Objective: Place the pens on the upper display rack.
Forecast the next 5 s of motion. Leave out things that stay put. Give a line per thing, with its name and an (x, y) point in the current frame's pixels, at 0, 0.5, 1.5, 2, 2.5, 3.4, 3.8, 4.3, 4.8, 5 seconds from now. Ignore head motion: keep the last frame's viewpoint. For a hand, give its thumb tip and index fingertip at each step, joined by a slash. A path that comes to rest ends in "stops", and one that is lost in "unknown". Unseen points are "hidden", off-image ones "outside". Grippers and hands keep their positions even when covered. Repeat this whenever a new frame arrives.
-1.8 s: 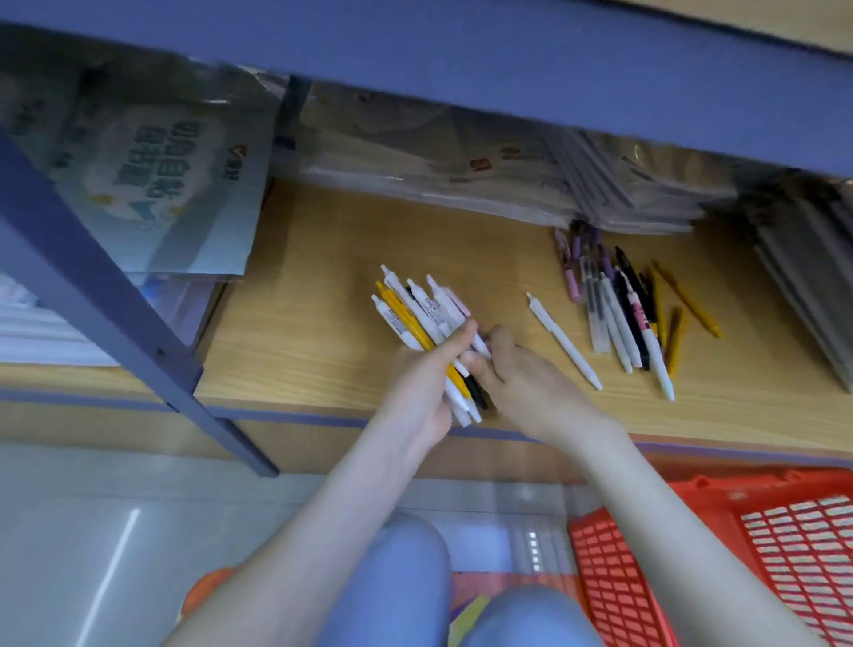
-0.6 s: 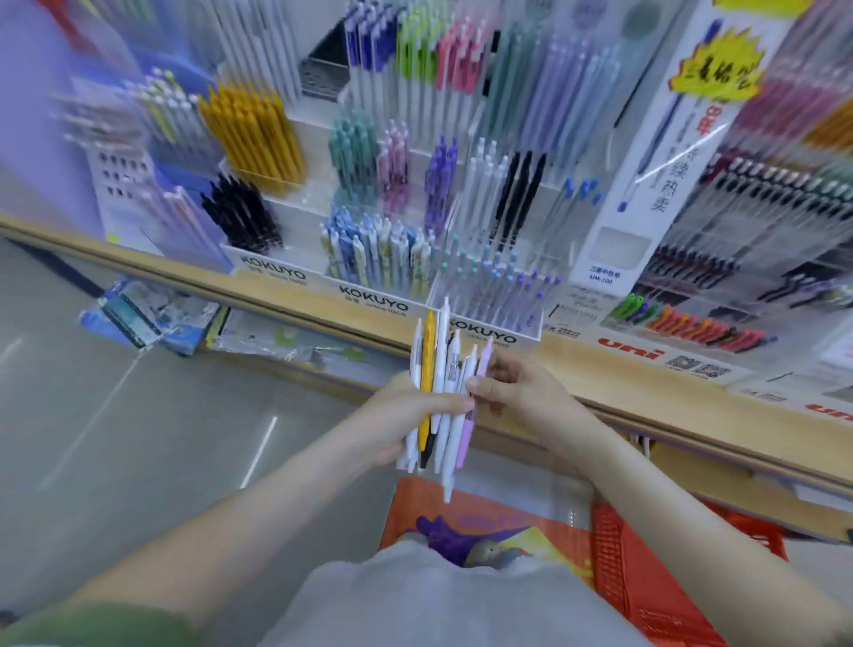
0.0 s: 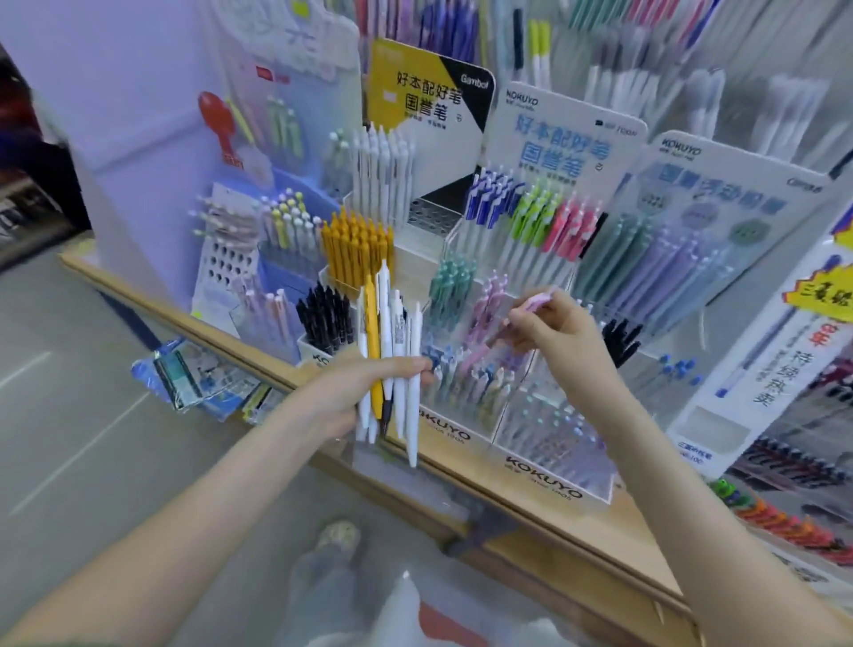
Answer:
bundle of white, yellow and black pens: (386, 360) (399, 260) (412, 268) (404, 280) (333, 202) (322, 192) (331, 192) (335, 196) (328, 163) (324, 154)
pink retractable pen: (501, 334) (499, 312) (488, 323) hidden hidden hidden hidden hidden hidden hidden
white retractable pen: (414, 387) (409, 285) (421, 294) (413, 306) (441, 164) (392, 183) (393, 183) hidden hidden hidden
white retractable pen: hidden hidden hidden hidden (347, 233) (337, 222) (345, 222) (349, 227) (435, 155) (438, 148)
black retractable pen: (388, 400) (386, 284) (397, 295) (389, 305) (364, 274) (320, 220) (329, 221) (329, 208) (330, 194) (329, 173)
yellow retractable pen: (373, 347) (389, 248) (404, 259) (396, 271) (326, 192) (312, 185) (320, 186) (328, 191) (320, 159) (314, 151)
left hand: (427, 367)/(425, 362) (418, 276)/(428, 280) (436, 288)/(442, 291) (422, 302)/(431, 288) (357, 215)/(364, 205) (345, 201)/(350, 191) (353, 201)/(357, 191) (358, 206)/(367, 201) (354, 178)/(360, 170) (350, 166)/(356, 157)
right hand: (513, 313)/(514, 319) (506, 307)/(515, 313) (492, 322)/(490, 331) (450, 281)/(472, 278) (453, 148)/(446, 150) (390, 176)/(398, 182) (390, 174)/(397, 182) (362, 173)/(367, 166) (457, 118)/(457, 124) (436, 151)/(431, 142)

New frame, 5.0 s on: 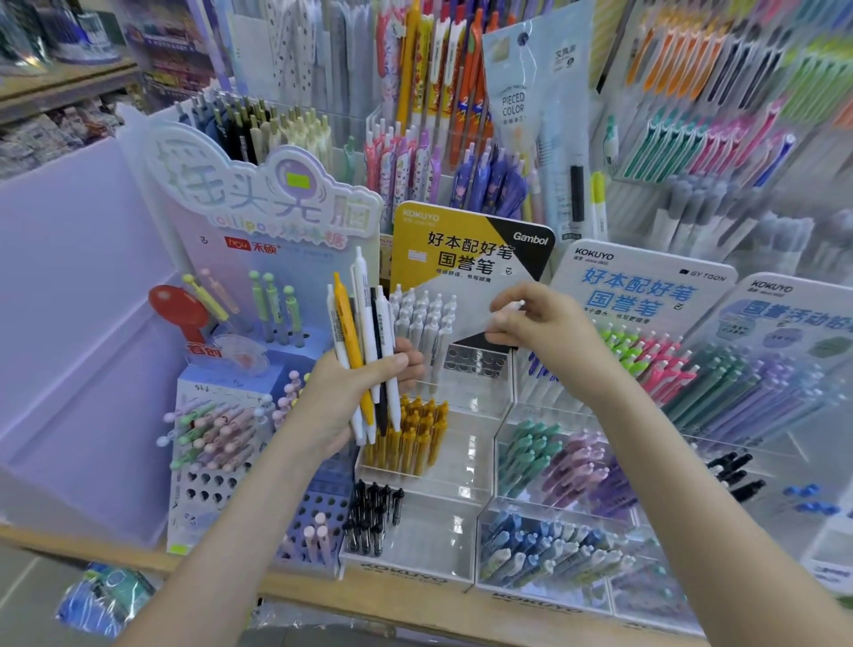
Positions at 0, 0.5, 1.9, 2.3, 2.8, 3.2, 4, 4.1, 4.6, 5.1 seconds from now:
bundle of white, yellow and black pens: (367, 350) (360, 359) (436, 389) (374, 393) (371, 415) (397, 441) (315, 504) (313, 509) (318, 527) (376, 510)
white retractable pen: (504, 315) (471, 314) hidden hidden hidden hidden hidden hidden hidden hidden
white retractable pen: (389, 358) (384, 365) (463, 396) (493, 329) (458, 337) hidden hidden hidden hidden hidden
black retractable pen: (378, 374) (375, 379) (442, 416) (389, 404) (384, 431) (412, 457) (422, 507) (415, 510) (393, 514) hidden
white retractable pen: hidden hidden hidden hidden hidden hidden (339, 469) (337, 473) (340, 498) (407, 492)
white retractable pen: hidden hidden hidden hidden hidden hidden hidden hidden (321, 530) (388, 503)
yellow retractable pen: (353, 350) (349, 359) (432, 383) (366, 389) (362, 412) (391, 438) (306, 502) (304, 506) (305, 526) (368, 508)
left hand: (403, 358)/(410, 347) (396, 365)/(403, 350) (472, 409)/(476, 396) (407, 402)/(417, 391) (404, 428)/(414, 418) (432, 458)/(442, 448) (337, 493)/(344, 518) (337, 502)/(349, 513) (345, 527)/(360, 523) (406, 523)/(421, 514)
right hand: (499, 317)/(493, 310) (478, 299)/(486, 302) (461, 373)/(472, 378) (506, 318)/(500, 315) (459, 334)/(465, 327) (410, 418)/(427, 415) (431, 502)/(423, 484) (426, 505)/(418, 487) (395, 520)/(389, 495) (414, 476)/(408, 461)

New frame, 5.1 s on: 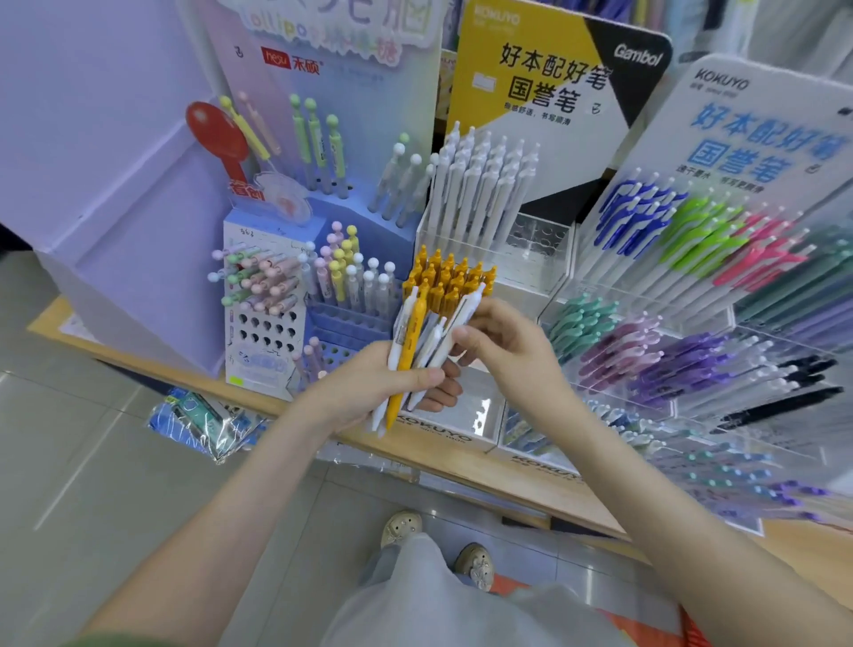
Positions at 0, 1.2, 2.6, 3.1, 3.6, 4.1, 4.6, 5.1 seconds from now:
bundle of white, yellow and black pens: (414, 358) (452, 244) (442, 244) (451, 288) (398, 302) (400, 315) stops
white retractable pen: (446, 344) (516, 192) hidden hidden hidden hidden hidden hidden
white retractable pen: (426, 354) (464, 252) (530, 200) hidden hidden hidden hidden hidden
yellow retractable pen: (407, 355) (451, 239) (456, 238) (502, 276) (512, 303) (502, 304) (494, 300) (477, 314)
white retractable pen: hidden (437, 240) (430, 243) (451, 288) (398, 299) (401, 313) stops
left hand: (442, 373)/(458, 368) (493, 242)/(509, 251) (461, 236)/(476, 244) (485, 282)/(504, 294) (427, 289)/(445, 292) (428, 303)/(449, 305) (422, 303)/(441, 304) (430, 301)/(447, 310)
right hand: (455, 331)/(450, 317) (513, 200)/(514, 181) (545, 180)/(547, 188) (528, 237)/(532, 230) (519, 288)/(525, 283) (512, 290)/(518, 282) (499, 282)/(506, 277) (473, 313)/(489, 296)

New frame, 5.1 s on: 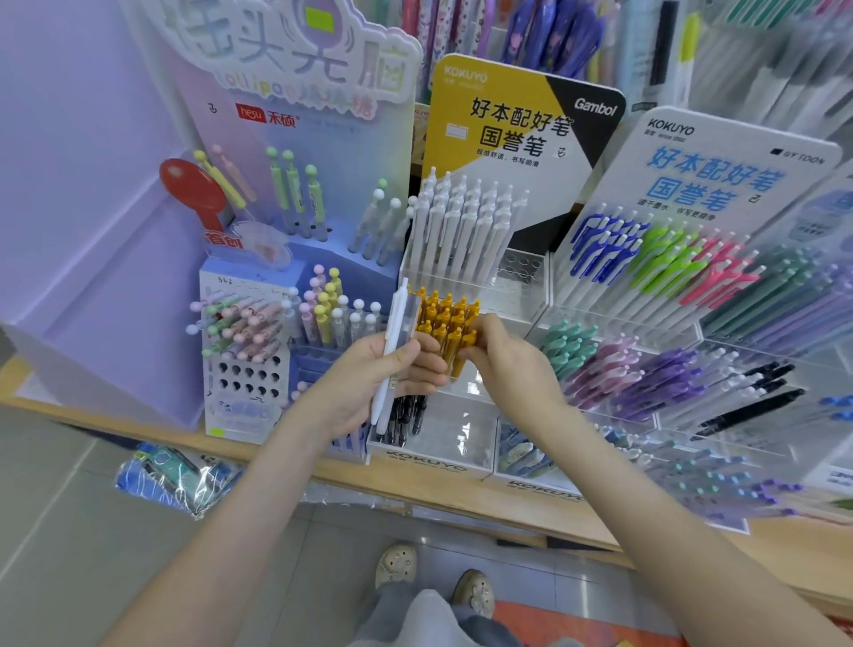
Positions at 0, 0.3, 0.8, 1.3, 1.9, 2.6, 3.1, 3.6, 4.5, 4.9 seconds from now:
bundle of white, yellow and black pens: (391, 356) (510, 371) hidden hidden hidden hidden hidden hidden hidden hidden
clear grey gel pen: hidden (535, 354) outside outside outside hidden hidden hidden hidden hidden
white retractable pen: (389, 354) (507, 371) outside outside outside outside (717, 317) (552, 240) (515, 242) (515, 236)
left hand: (421, 342)/(438, 348) (542, 379)/(558, 393) outside outside outside outside (722, 350)/(710, 374) (449, 264)/(453, 198) (470, 258)/(459, 195) (488, 251)/(469, 191)
right hand: (461, 347)/(475, 329) (536, 343)/(523, 314) outside outside outside outside (714, 300)/(720, 305) (574, 219)/(570, 218) (517, 235)/(521, 242) (515, 241)/(506, 244)

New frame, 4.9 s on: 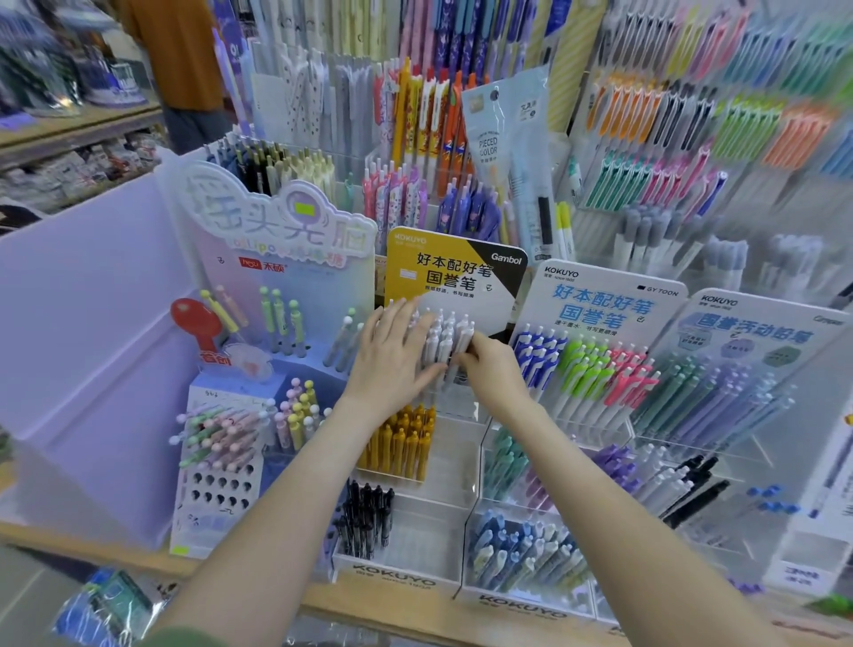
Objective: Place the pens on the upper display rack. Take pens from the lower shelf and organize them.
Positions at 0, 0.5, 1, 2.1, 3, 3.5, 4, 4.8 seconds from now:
clear grey gel pen: hidden hidden hidden hidden (738, 627) (704, 636) outside (657, 636)
clear grey gel pen: hidden hidden hidden hidden hidden outside (717, 646) (672, 642)
left hand: (439, 362)/(422, 315) (434, 358)/(442, 319) (457, 367)/(458, 325) outside outside outside outside (673, 646)/(678, 644)
right hand: (461, 354)/(455, 357) (456, 365)/(454, 362) (477, 371)/(487, 335) outside outside outside outside/(718, 646) outside

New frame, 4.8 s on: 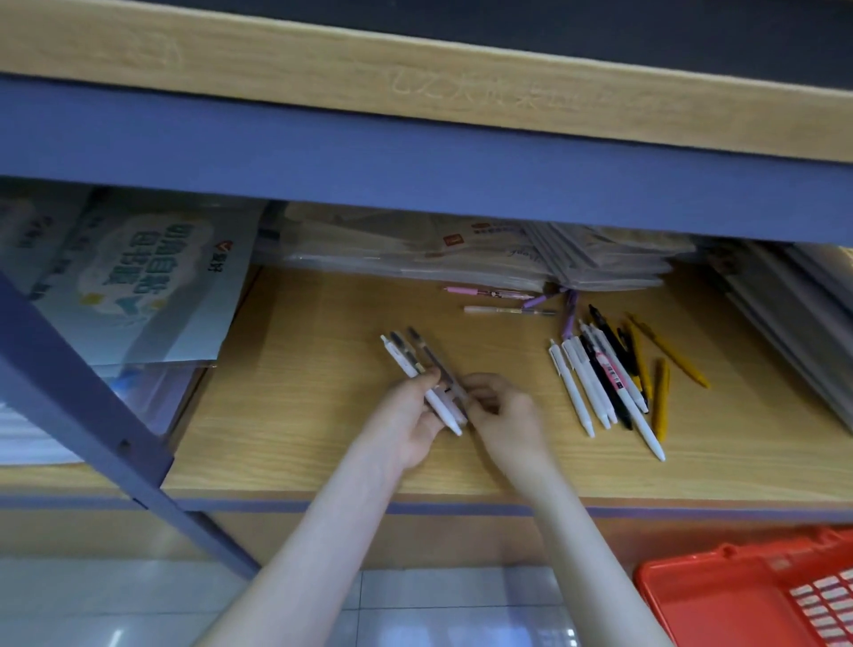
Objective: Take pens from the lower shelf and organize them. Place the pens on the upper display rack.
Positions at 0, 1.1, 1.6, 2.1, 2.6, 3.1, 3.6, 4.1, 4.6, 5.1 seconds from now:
white retractable pen: (421, 384) (396, 371) (429, 367) (503, 450) (472, 641) outside hidden hidden hidden hidden
clear grey gel pen: (428, 378) (406, 366) (443, 363) (503, 474) outside outside hidden hidden hidden hidden
clear grey gel pen: (441, 370) (410, 362) (448, 365) (512, 467) hidden hidden hidden hidden hidden hidden
pink patterned pen: (485, 292) (457, 343) (445, 336) (556, 489) outside outside hidden hidden hidden hidden
white retractable pen: (570, 388) (570, 388) (570, 388) (570, 388) outside outside hidden hidden hidden hidden
left hand: (443, 375)/(455, 373) (420, 368)/(427, 359) (453, 366)/(467, 351) (534, 462)/(544, 465) outside outside unknown
right hand: (466, 396)/(455, 378) (447, 344)/(456, 344) (439, 333)/(422, 332) (529, 424)/(503, 417) outside/(534, 627) outside unknown

